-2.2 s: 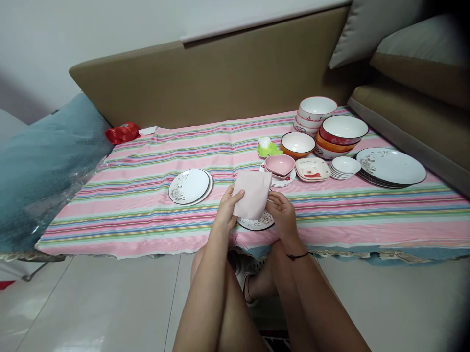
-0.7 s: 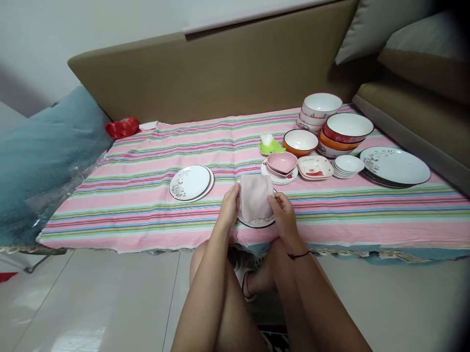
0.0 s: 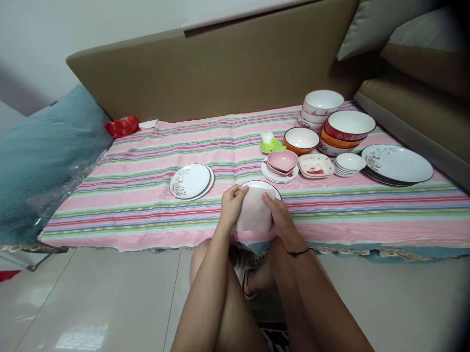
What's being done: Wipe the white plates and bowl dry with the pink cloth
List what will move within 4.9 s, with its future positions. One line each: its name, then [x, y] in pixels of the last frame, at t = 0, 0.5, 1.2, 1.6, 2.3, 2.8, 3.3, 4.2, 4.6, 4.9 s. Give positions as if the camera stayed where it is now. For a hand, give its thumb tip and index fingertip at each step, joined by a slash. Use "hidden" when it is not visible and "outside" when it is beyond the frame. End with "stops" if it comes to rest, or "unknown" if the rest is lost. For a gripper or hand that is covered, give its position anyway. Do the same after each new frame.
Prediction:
pale pink cloth: [256, 210] [261, 204] [259, 207] [283, 204] [275, 212] [259, 198] [285, 211] [281, 200] [261, 203] [274, 214]
left hand: [250, 185]/[245, 196] [247, 190]/[242, 190] [233, 203]/[235, 205] [245, 204]/[241, 205] [246, 209]/[245, 198] [240, 199]/[243, 204] [240, 202]/[243, 205] [240, 201]/[244, 205] [241, 196]/[244, 203] [241, 200]/[243, 202]
right hand: [261, 193]/[256, 199] [263, 195]/[263, 188] [253, 225]/[239, 211] [276, 217]/[270, 201] [266, 238]/[260, 213] [249, 210]/[244, 195] [274, 230]/[266, 214] [266, 219]/[268, 198] [249, 217]/[241, 205] [271, 235]/[260, 220]

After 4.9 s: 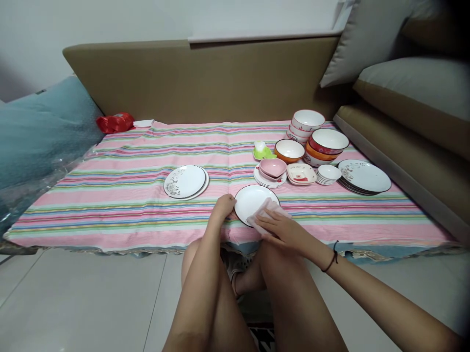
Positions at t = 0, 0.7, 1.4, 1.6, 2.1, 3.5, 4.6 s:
pale pink cloth: [265, 215] [254, 200] [271, 200] [258, 199] [269, 213] [256, 206] [266, 210]
right hand: [262, 234]/[252, 220] [241, 213]/[235, 203] [259, 211]/[259, 199] [243, 207]/[244, 195] [260, 233]/[254, 216] [247, 221]/[241, 211] [259, 226]/[254, 211]

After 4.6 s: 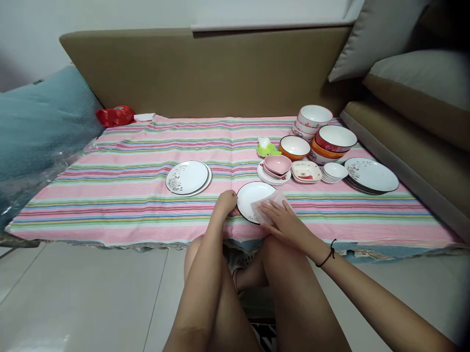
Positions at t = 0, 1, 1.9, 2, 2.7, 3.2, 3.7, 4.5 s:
pale pink cloth: [270, 207] [268, 209] [271, 207] [268, 206] [263, 198] [273, 212] [265, 195] [281, 206]
right hand: [262, 224]/[257, 208] [266, 208]/[259, 199] [254, 210]/[247, 197] [260, 215]/[254, 201] [245, 219]/[248, 196] [262, 243]/[256, 216] [246, 207]/[246, 191] [269, 221]/[266, 204]

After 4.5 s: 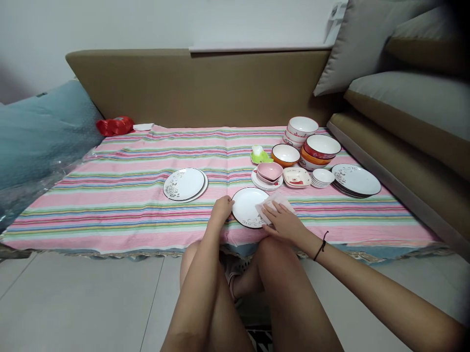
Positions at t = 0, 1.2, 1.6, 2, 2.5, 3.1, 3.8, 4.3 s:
pale pink cloth: [274, 210] [270, 204] [249, 201] [259, 213] [269, 213] [276, 211] [273, 213] [268, 222]
left hand: [233, 202]/[234, 204] [232, 202]/[234, 205] [230, 195]/[234, 205] [231, 201]/[233, 205] [231, 201]/[233, 204] [231, 200]/[234, 205] [236, 217]/[237, 224] [236, 214]/[239, 213]
right hand: [263, 225]/[260, 209] [256, 217]/[256, 203] [238, 212]/[235, 200] [253, 231]/[242, 225] [264, 237]/[254, 216] [273, 227]/[257, 216] [266, 232]/[257, 214] [260, 239]/[254, 223]

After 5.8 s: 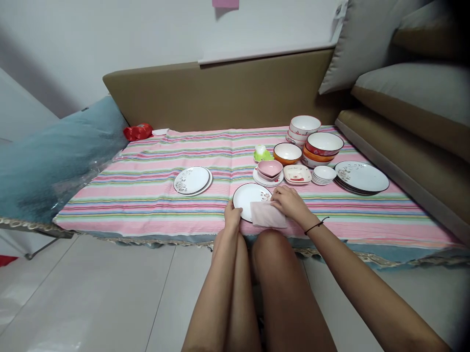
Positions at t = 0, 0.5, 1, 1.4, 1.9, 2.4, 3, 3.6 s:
pale pink cloth: [268, 214] [268, 212] [269, 212] [268, 212] [262, 216] [265, 197] [280, 206] [277, 217]
left hand: [241, 210]/[240, 200] [241, 210]/[240, 199] [242, 210]/[241, 200] [243, 209]/[242, 199] [241, 198]/[242, 196] stops
right hand: [272, 202]/[272, 202] [273, 198]/[275, 200] [275, 200]/[273, 199] [258, 226]/[253, 206] [256, 229]/[245, 214] [253, 201]/[250, 187] [272, 212]/[266, 199] [270, 229]/[260, 216]

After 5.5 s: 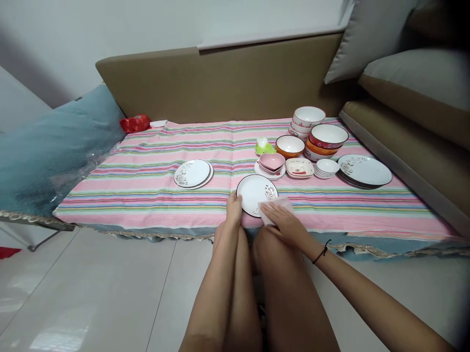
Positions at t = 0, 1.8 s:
pale pink cloth: [275, 209] [264, 206]
right hand: [266, 226]/[259, 207] [248, 220]/[248, 200]

